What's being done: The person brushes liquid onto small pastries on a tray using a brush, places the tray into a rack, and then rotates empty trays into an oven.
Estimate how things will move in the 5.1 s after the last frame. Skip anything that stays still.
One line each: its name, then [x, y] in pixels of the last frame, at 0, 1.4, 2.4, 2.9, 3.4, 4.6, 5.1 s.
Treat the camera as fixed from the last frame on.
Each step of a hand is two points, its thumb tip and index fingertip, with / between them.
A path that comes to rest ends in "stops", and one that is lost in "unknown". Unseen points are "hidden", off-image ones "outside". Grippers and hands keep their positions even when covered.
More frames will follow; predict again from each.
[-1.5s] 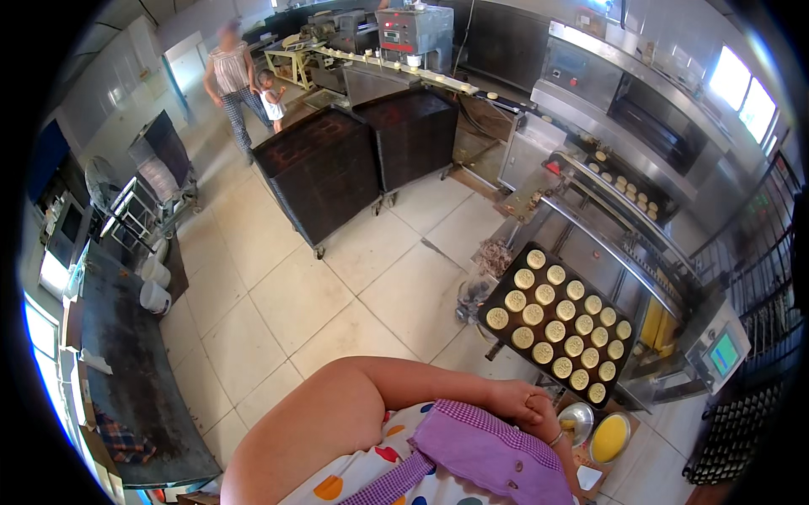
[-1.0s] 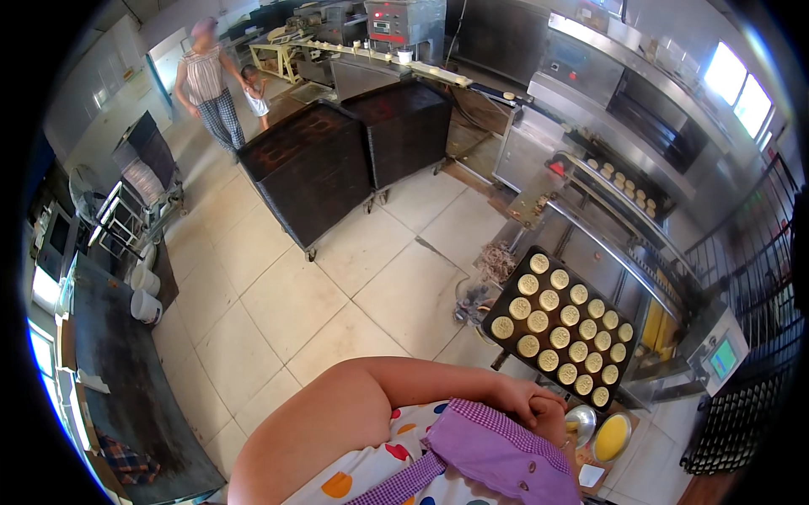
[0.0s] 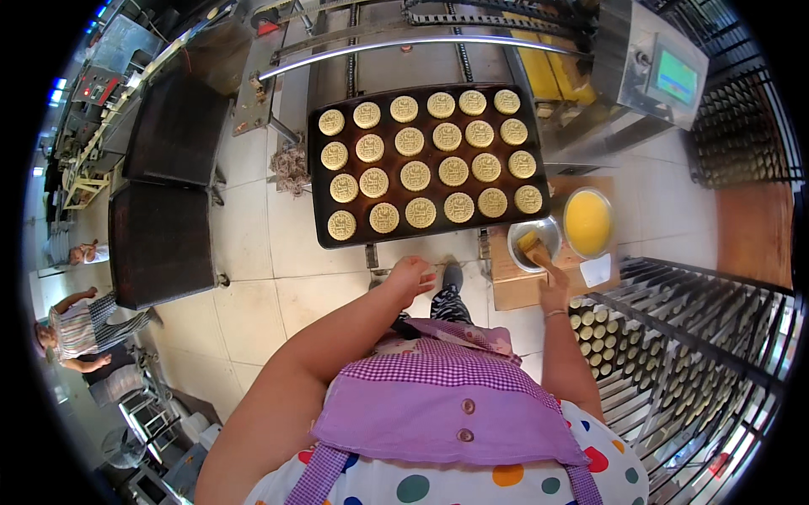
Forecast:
wooden pastry brush: [540, 255] [610, 216] [560, 185] [464, 116] [384, 123] [450, 145] [512, 146]
left hand: [428, 263]/[423, 259] [404, 252]/[405, 254] [408, 275]/[413, 279] [361, 282]/[361, 299] [353, 287]/[356, 284] [376, 283]/[375, 277] [409, 285]/[407, 276]
right hand: [542, 279]/[551, 264] [603, 213]/[606, 219] [550, 185]/[561, 172] [452, 120]/[461, 108] [377, 133]/[386, 118] [444, 153]/[449, 142] [506, 152]/[512, 140]

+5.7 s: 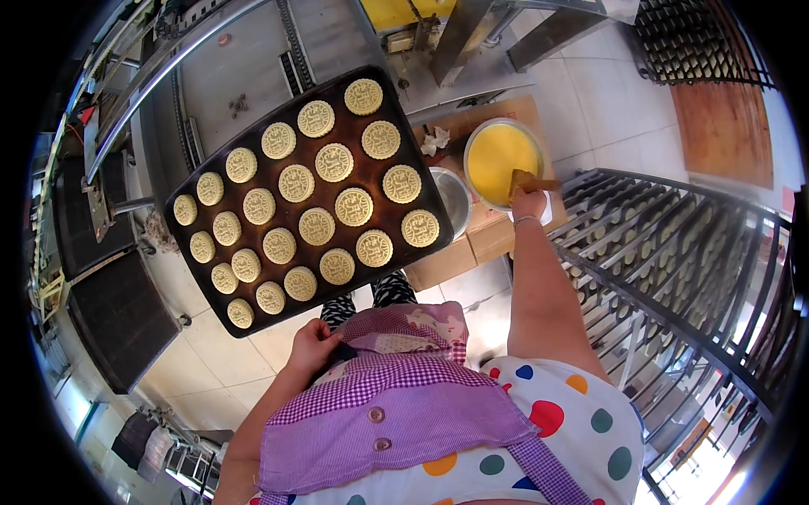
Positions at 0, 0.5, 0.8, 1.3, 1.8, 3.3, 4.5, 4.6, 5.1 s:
wooden pastry brush: [530, 184] [513, 204] [441, 222] [396, 200] [346, 202] [424, 225] [221, 209] [215, 189] [329, 159]
left hand: [341, 338]/[328, 339] [329, 349]/[312, 354] [315, 357]/[303, 362] [286, 374]/[278, 381] [279, 378]/[270, 382] [280, 377]/[272, 383] [281, 375]/[275, 380] [281, 373]/[274, 379] [294, 358]/[284, 363]
right hand: [518, 187]/[525, 185] [502, 215]/[516, 197] [425, 231]/[447, 196] [378, 207]/[396, 179] [333, 214]/[347, 205] [405, 238]/[411, 217] [226, 232]/[239, 221] [219, 212]/[231, 203] [326, 179]/[331, 167]

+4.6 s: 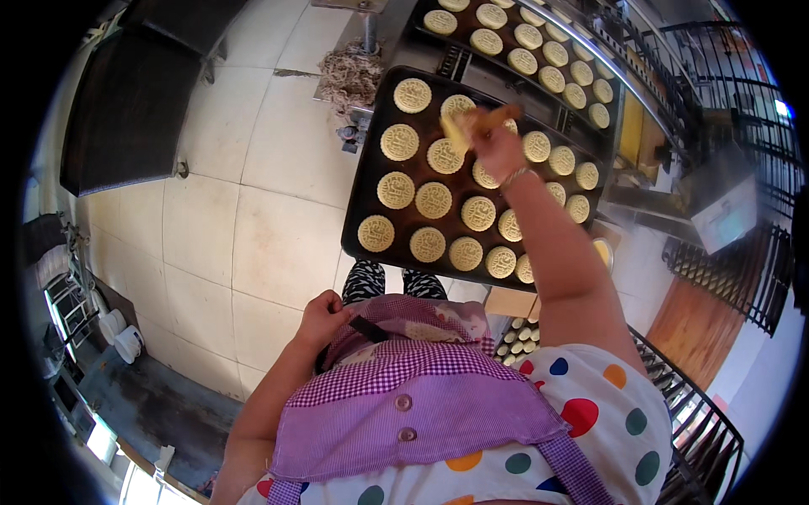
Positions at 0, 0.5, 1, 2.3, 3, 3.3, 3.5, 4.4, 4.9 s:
wooden pastry brush: [478, 122] [558, 193] [583, 245] [592, 299] [567, 291] hidden hidden hidden [556, 237]
black tray of round pastries: [478, 187] [478, 187] [478, 187] [478, 187] [478, 187] [488, 188] [479, 191] [497, 382] [505, 356]
left hand: [351, 313]/[336, 314] [386, 307]/[373, 306] [432, 308]/[420, 304] [356, 304]/[345, 297] [309, 212]/[292, 202] [318, 189]/[315, 194] [332, 182]/[348, 190] [431, 305]/[449, 288] [482, 279]/[485, 274]
right hand: [465, 142]/[471, 144] [542, 201]/[541, 194] [568, 247]/[566, 236] [572, 286]/[571, 290] [565, 294]/[555, 288] [562, 277]/[545, 270] [573, 259]/[557, 251] [453, 426]/[440, 414] [443, 397]/[430, 389]

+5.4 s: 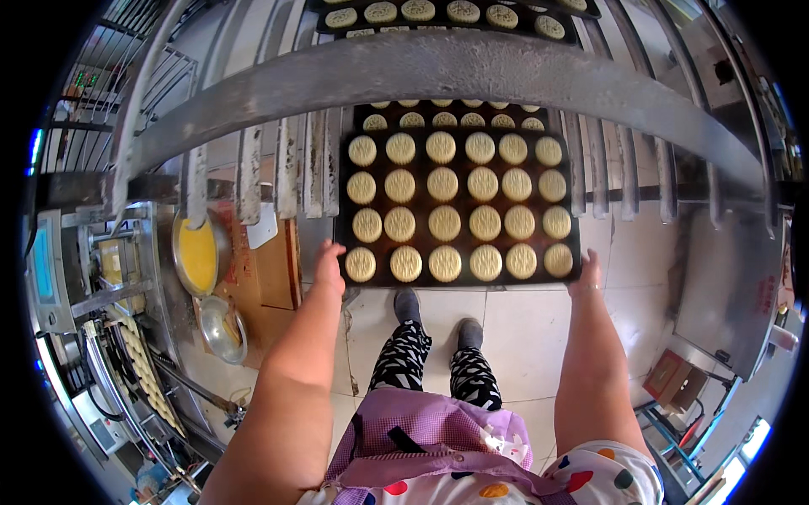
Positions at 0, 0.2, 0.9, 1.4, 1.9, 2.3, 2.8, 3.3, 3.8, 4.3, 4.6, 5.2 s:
black tray of round pastries: [458, 206] [438, 167] [438, 167] [438, 167] hidden hidden hidden hidden hidden hidden hidden hidden
left hand: [339, 250]/[330, 240] [365, 262]/[346, 246] [371, 452]/[373, 447] [403, 498]/[413, 491] outside outside outside outside/[316, 504] [261, 500]/[263, 499] [259, 504]/[262, 503] outside/[263, 504] outside
right hand: [588, 247]/[569, 247] [562, 236]/[551, 231] [541, 311]/[537, 316] [392, 371]/[396, 369] [340, 469]/[342, 461] [289, 457]/[296, 445] [250, 471]/[256, 465] [238, 467]/[238, 462] [226, 440]/[227, 435] [189, 441]/[191, 440] [199, 457]/[201, 454] [205, 466]/[207, 463]

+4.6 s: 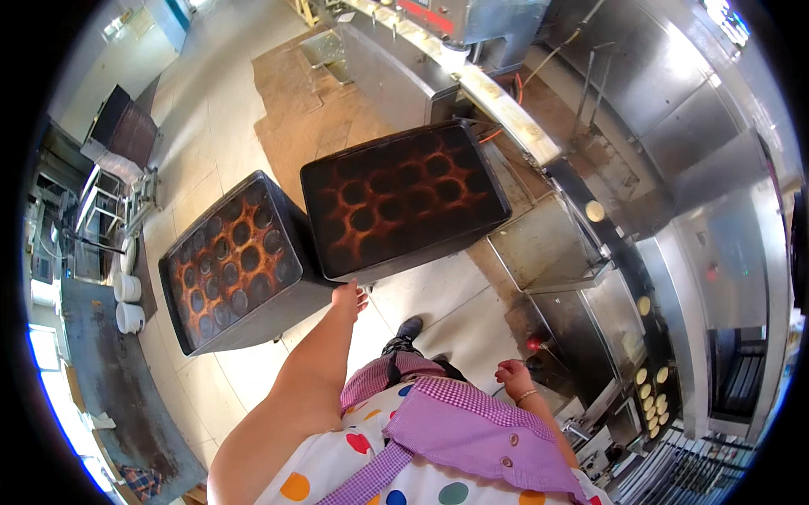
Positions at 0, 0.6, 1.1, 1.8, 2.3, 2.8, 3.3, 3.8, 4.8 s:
empty dark baking tray with faint rings: [402, 199] [397, 196] [402, 184] [403, 200] [402, 182] [543, 256] [699, 415] [723, 401] hidden
left hand: [353, 279]/[356, 287] [342, 273]/[345, 278] [361, 247]/[362, 259] [345, 323]/[344, 317] [327, 314]/[327, 310] [353, 250]/[376, 222] [650, 366]/[671, 346] [700, 371]/[712, 358] [489, 265]/[483, 236]
right hand: [500, 370]/[499, 367] [487, 347]/[487, 346] [462, 249]/[461, 256] [463, 242]/[464, 249] [435, 211]/[440, 208] [563, 327]/[576, 312] [648, 468]/[654, 482] [688, 438]/[687, 455] [658, 333]/[658, 327]

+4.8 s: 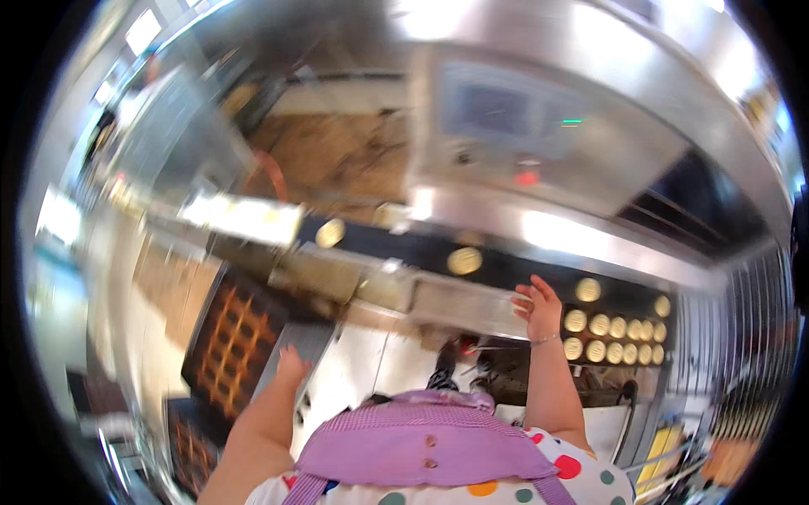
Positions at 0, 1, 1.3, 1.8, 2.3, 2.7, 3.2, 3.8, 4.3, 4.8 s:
empty baking tray with brown rings: [238, 347] [242, 361] [259, 400] [364, 399] [667, 375] [707, 236] [685, 179] hidden hidden hidden
left hand: [311, 365]/[291, 346] [254, 426]/[254, 422] [235, 464]/[228, 453] [230, 453]/[239, 418] [577, 385]/[611, 330] [657, 261]/[657, 228] [486, 291]/[494, 259] [226, 400]/[214, 397] [228, 437]/[225, 439] [234, 454]/[234, 454]
right hand: [532, 290]/[532, 280] [309, 416]/[312, 407] [276, 417]/[274, 409] [410, 477]/[414, 456] [653, 443]/[680, 444] [705, 288]/[717, 301] [679, 186]/[686, 198] [394, 384]/[393, 377] [342, 437]/[344, 429] [264, 475]/[255, 457]

